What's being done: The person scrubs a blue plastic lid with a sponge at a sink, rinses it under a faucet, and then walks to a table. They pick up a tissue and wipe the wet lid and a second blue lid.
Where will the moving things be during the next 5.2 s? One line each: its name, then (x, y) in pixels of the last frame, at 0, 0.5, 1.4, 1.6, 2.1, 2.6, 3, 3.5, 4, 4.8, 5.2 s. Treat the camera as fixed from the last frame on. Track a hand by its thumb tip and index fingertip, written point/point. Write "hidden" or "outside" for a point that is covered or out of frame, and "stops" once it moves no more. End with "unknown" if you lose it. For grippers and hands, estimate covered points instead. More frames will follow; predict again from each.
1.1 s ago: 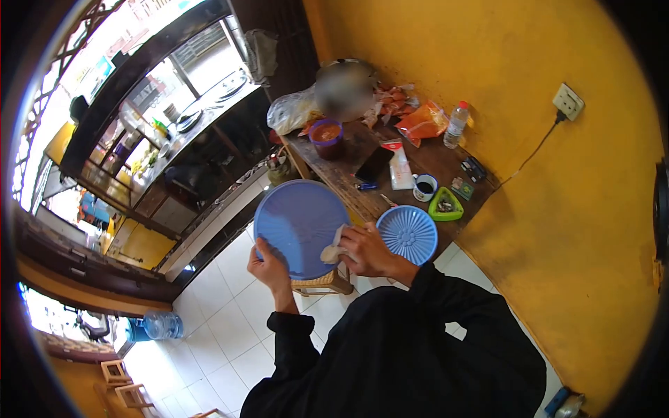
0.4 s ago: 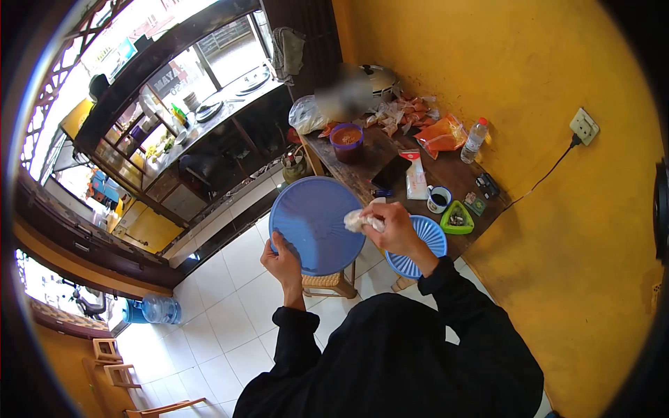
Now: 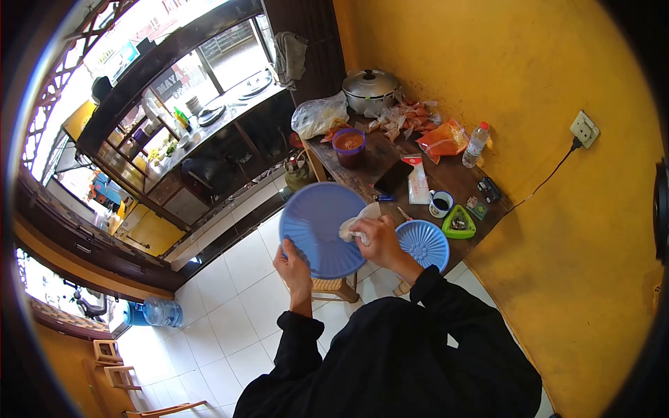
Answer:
round blue ribbed plastic lid: (325, 230) (324, 235) (353, 233) (340, 242) (306, 260) (294, 258) (314, 256) (317, 264) (311, 262) (295, 264) (298, 259)
crumpled white tissue: (352, 229) (381, 242) hidden hidden (327, 252) (315, 246) (304, 254) (319, 220) (299, 228) (313, 219) (327, 231)
left hand: (285, 240)/(299, 244) (284, 252)/(295, 259) (354, 360)/(355, 358) (333, 348)/(330, 342) (303, 263)/(309, 258) (287, 284)/(281, 270) (307, 283)/(301, 268) (305, 290)/(299, 275) (299, 290)/(291, 276) (265, 291)/(269, 271) (269, 284)/(272, 265)
right hand: (359, 238)/(356, 232) (382, 231)/(377, 225) (376, 252)/(377, 241) (368, 254)/(365, 240) (336, 276)/(320, 261) (324, 274)/(308, 256) (316, 278)/(295, 270) (325, 240)/(311, 224) (310, 255)/(294, 238) (332, 237)/(313, 225) (346, 250)/(329, 242)

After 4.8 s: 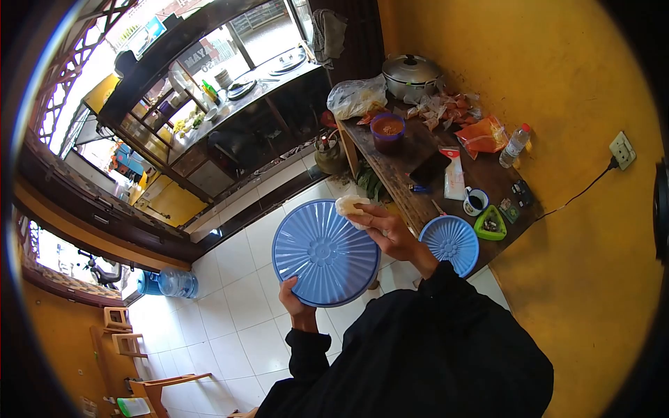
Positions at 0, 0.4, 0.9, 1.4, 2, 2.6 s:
round blue ribbed plastic lid: (326, 252) (329, 247) (333, 243) (322, 239) (318, 235) (326, 230)
crumpled white tissue: (351, 208) (364, 222) (353, 248) (368, 245) (350, 249) (339, 254)
left hand: (292, 279)/(297, 257) (296, 271)/(301, 251) (301, 262)/(307, 246) (294, 260)/(298, 243) (302, 258)/(303, 249) (307, 254)/(305, 246)
right hand: (370, 229)/(351, 215) (382, 243)/(366, 233) (372, 264)/(357, 257) (390, 265)/(370, 259) (370, 266)/(353, 264) (361, 269)/(345, 266)

